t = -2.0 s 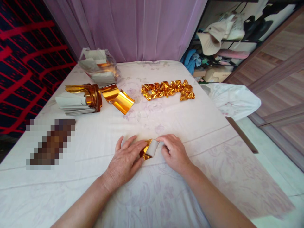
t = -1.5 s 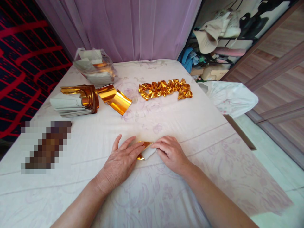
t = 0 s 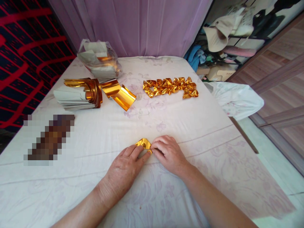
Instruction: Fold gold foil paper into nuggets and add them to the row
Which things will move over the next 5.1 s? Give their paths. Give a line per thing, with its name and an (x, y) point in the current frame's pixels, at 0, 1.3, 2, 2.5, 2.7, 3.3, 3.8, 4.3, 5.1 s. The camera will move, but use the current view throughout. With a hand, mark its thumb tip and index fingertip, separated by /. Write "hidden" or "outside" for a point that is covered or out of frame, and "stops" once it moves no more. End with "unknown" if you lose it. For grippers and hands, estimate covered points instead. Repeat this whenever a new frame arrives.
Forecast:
left hand: (138, 159)/(149, 152) (137, 160)/(149, 155) (137, 160)/(146, 158) (128, 152)/(134, 147) (127, 150)/(130, 150) (135, 151)/(136, 151) (137, 154)/(138, 151) (135, 150)/(136, 150) (136, 148)/(135, 148)
right hand: (152, 148)/(151, 150) (151, 150)/(151, 150) (153, 148)/(151, 150) (153, 151)/(149, 152) (153, 150)/(150, 153) (150, 154)/(147, 154) (149, 155)/(146, 153) (150, 151)/(148, 151) (149, 146)/(150, 149)

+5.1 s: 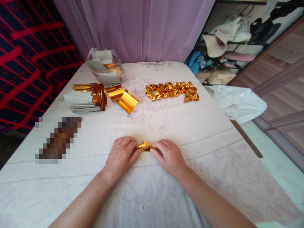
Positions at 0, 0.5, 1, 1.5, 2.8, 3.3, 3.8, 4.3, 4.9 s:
folded gold foil nugget: (145, 146) (146, 147) (145, 147) (145, 148) (145, 151) (146, 151) (148, 145) (153, 133) (153, 130)
left hand: (139, 149)/(137, 150) (138, 146)/(136, 149) (138, 145)/(141, 144) (137, 147)/(144, 142) (138, 148)/(142, 144) (139, 146)/(143, 142) (141, 137)/(140, 139) (142, 132)/(143, 132) (145, 133)/(146, 134)
right hand: (152, 148)/(153, 151) (153, 146)/(153, 148) (153, 146)/(150, 146) (157, 149)/(149, 145) (153, 147)/(150, 146) (153, 147)/(150, 145) (155, 141)/(152, 142) (159, 133)/(158, 135) (159, 132)/(158, 138)

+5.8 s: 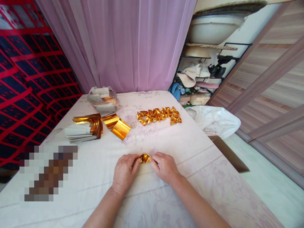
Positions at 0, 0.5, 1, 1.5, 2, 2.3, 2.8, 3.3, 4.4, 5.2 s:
folded gold foil nugget: (145, 158) (164, 123) (168, 122) stops
gold foil sheet with white back: (122, 129) (122, 129) (122, 129) (122, 129) (121, 130) (122, 132) (129, 151) (138, 165) (142, 162) (141, 164)
left hand: (139, 159)/(139, 158) (136, 157)/(138, 156) (136, 157)/(139, 156) (130, 152)/(132, 151) (128, 151)/(130, 150) (128, 151)/(130, 150) (111, 145)/(120, 142) (137, 164)/(141, 161) (135, 162)/(138, 151) (134, 159)/(136, 161)
right hand: (153, 158)/(154, 165) (169, 125)/(168, 128) (171, 125)/(170, 127) (150, 128)/(151, 132) (131, 128)/(131, 128) (136, 127)/(135, 128) (146, 152)/(138, 151) (153, 168)/(148, 168) (149, 155)/(146, 150) (149, 156)/(148, 158)

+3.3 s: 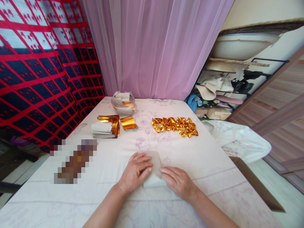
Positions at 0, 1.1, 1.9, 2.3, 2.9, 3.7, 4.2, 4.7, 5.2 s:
left hand: (150, 169)/(153, 167) (147, 167)/(151, 157) (147, 164)/(148, 166) (147, 162)/(146, 161) (146, 161)/(145, 164) (145, 163)/(147, 158) (145, 164)/(149, 163) (148, 168)/(152, 165) (150, 169)/(153, 165)
right hand: (167, 177)/(161, 176) (161, 163)/(158, 157) (161, 164)/(160, 165) (164, 161)/(163, 164) (164, 161)/(163, 164) (163, 162)/(161, 165) (163, 163)/(161, 164) (162, 162)/(159, 163) (160, 163)/(157, 163)

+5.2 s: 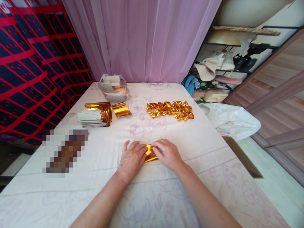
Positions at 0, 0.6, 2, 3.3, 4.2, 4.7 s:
left hand: (145, 154)/(148, 150) (147, 158)/(149, 150) (148, 159)/(148, 149) (143, 163)/(146, 157) (144, 158)/(144, 158) (142, 157)/(142, 158)
right hand: (155, 148)/(151, 148) (154, 158)/(154, 158) (157, 161)/(155, 161) (156, 161)/(152, 157) (157, 159)/(155, 160) (158, 155)/(158, 158)

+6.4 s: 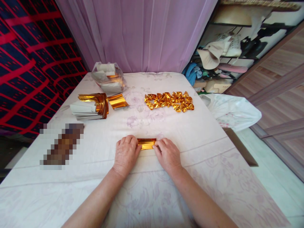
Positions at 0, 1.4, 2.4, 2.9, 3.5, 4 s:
gold foil sheet with white back: (147, 144) (147, 143) (146, 144) (146, 147) (147, 150) (150, 150)
left hand: (139, 145)/(137, 145) (150, 145)/(140, 143) (138, 147)/(136, 144) stops
right hand: (155, 145)/(155, 147) (157, 145)/(156, 147) (157, 145)/(156, 147) (158, 146)/(156, 140) (161, 148)/(156, 148) (163, 148)/(158, 147)

